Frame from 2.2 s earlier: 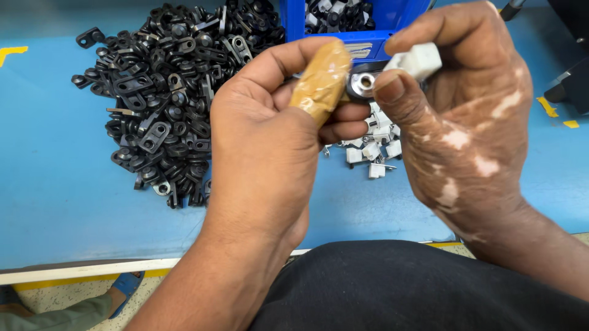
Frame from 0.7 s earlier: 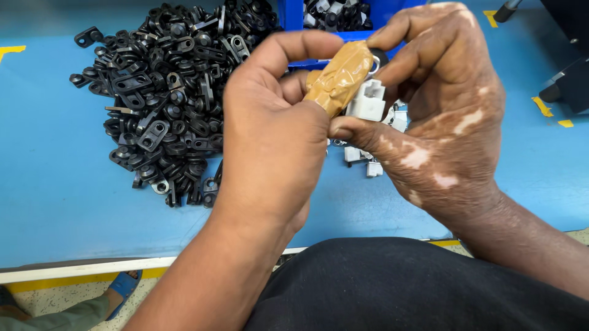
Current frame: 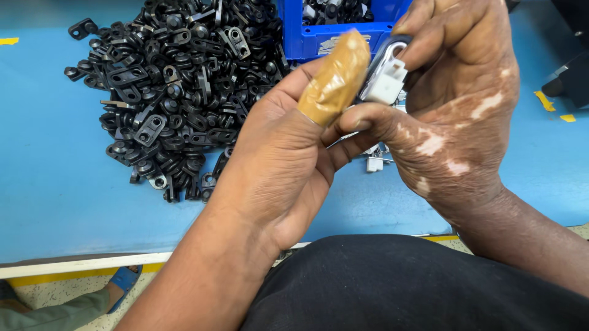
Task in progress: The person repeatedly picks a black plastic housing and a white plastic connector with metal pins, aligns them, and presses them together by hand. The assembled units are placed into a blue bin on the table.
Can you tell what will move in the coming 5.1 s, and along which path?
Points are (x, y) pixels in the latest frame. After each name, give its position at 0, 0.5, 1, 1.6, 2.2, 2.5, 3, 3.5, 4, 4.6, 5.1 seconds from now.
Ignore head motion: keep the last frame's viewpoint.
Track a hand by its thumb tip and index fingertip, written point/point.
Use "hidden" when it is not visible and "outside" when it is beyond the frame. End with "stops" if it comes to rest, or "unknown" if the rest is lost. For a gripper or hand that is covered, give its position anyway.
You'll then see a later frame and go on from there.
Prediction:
black plastic housing: (379, 63) (407, 34) hidden hidden hidden hidden hidden hidden hidden hidden hidden
white connector with metal plate: (386, 83) (413, 69) hidden hidden hidden hidden hidden hidden hidden hidden hidden
black plastic housing: hidden hidden (284, 149) (329, 205) (306, 137) (306, 95) (375, 65) (357, 82) (347, 56) (334, 23) (343, 41)
white connector with metal plate: hidden hidden hidden (321, 155) (342, 122) (347, 97) (399, 5) (389, 32) (430, 19) (397, 15) (342, 73)
left hand: (342, 74)/(360, 65) (354, 96)/(353, 37) (286, 163)/(275, 141) (315, 226)/(342, 188) (288, 143)/(301, 122) (294, 121)/(318, 113) (350, 53)/outside (331, 77)/(335, 22) (325, 72)/(320, 18) (307, 70)/(294, 23) (307, 79)/(294, 23)
right hand: (358, 129)/(415, 61) (359, 115)/(415, 47) outside (330, 166)/(321, 142) (338, 125)/(339, 111) (355, 117)/(360, 81) (395, 48)/(389, 17) (365, 74)/(397, 40) (396, 54)/(410, 26) (347, 36)/(355, 10) (334, 96)/(351, 58)

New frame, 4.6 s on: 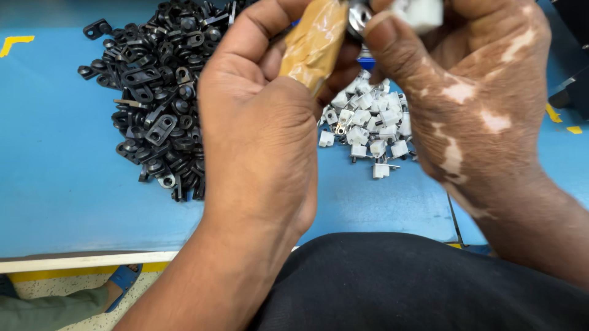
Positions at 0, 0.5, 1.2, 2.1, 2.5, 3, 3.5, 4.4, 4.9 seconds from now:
black plastic housing: (355, 20) (363, 38) (373, 61) hidden hidden hidden hidden hidden hidden
white connector with metal plate: (416, 13) (360, 70) (369, 94) hidden hidden hidden hidden hidden hidden
black plastic housing: hidden hidden hidden hidden (243, 107) (339, 120) (364, 99) (373, 75) (378, 74)
white connector with metal plate: (327, 139) (327, 139) (327, 139) (327, 139) (354, 116) hidden hidden hidden hidden
left hand: (327, 66)/(315, 21) (325, 75)/(315, 22) (344, 66)/(339, 31) (253, 156)/(246, 127) (258, 117)/(240, 103) (312, 108)/(332, 98) (340, 77)/(342, 60) (346, 75)/(341, 42) (356, 60)/(343, 15)
right hand: (368, 32)/(376, 8) (352, 91)/(369, 54) (341, 127)/(398, 66) (336, 150)/(341, 119) (351, 124)/(347, 119) (362, 113)/(366, 83) (373, 74)/(370, 41) (394, 76)/(422, 24) (402, 50)/(414, 29)

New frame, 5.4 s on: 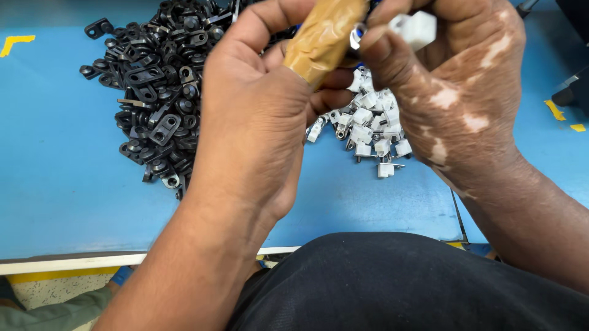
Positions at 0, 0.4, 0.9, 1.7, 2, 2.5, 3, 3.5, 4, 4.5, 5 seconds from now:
black plastic housing: (360, 35) (356, 39) (351, 45) (392, 56) hidden hidden hidden hidden hidden hidden hidden
white connector with metal plate: (413, 30) (363, 45) (357, 83) (396, 78) hidden hidden hidden hidden hidden hidden hidden
black plastic housing: hidden hidden hidden hidden hidden hidden (320, 113) (325, 86) (352, 93) (375, 66) (368, 58)
white connector with metal plate: hidden hidden hidden hidden hidden hidden (351, 87) (371, 75) (363, 61) (392, 30) (390, 28)
left hand: (321, 61)/(317, 16) (323, 32)/(303, 2) (325, 54)/(316, 10) (351, 98)/(352, 56) (271, 150)/(262, 140) (276, 124)/(270, 114) (299, 111)/(309, 92) (306, 94)/(335, 89) (335, 82)/(344, 54) (350, 62)/(362, 1) (337, 78)/(341, 25)
right hand: (370, 43)/(377, 35) (337, 72)/(355, 35) (317, 115)/(369, 44) (366, 117)/(424, 24) (407, 138)/(407, 113) (325, 143)/(317, 115) (354, 99)/(357, 80) (382, 87)/(390, 52) (371, 78)/(371, 42) (389, 57)/(393, 1) (398, 68)/(407, 12)

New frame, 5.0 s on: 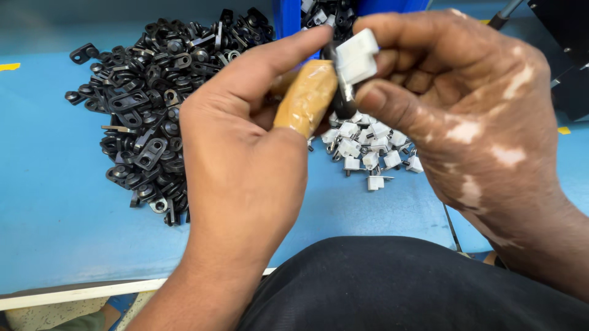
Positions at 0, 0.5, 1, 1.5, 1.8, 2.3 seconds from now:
black plastic housing: (339, 85) (347, 87) (368, 40) (343, 48) (338, 51) hidden
white connector with metal plate: (356, 58) (380, 62) (389, 43) (391, 21) (395, 32) (368, 33)
left hand: (312, 103)/(312, 55) (323, 79)/(309, 41) (337, 89)/(320, 50) (317, 42)/(306, 2) (314, 59)/outside (315, 56)/outside
right hand: (365, 94)/(371, 43) (379, 95)/(403, 48) (364, 76)/(398, 32) (368, 44)/(378, 23) (356, 44)/(357, 32) (356, 68)/(364, 21)

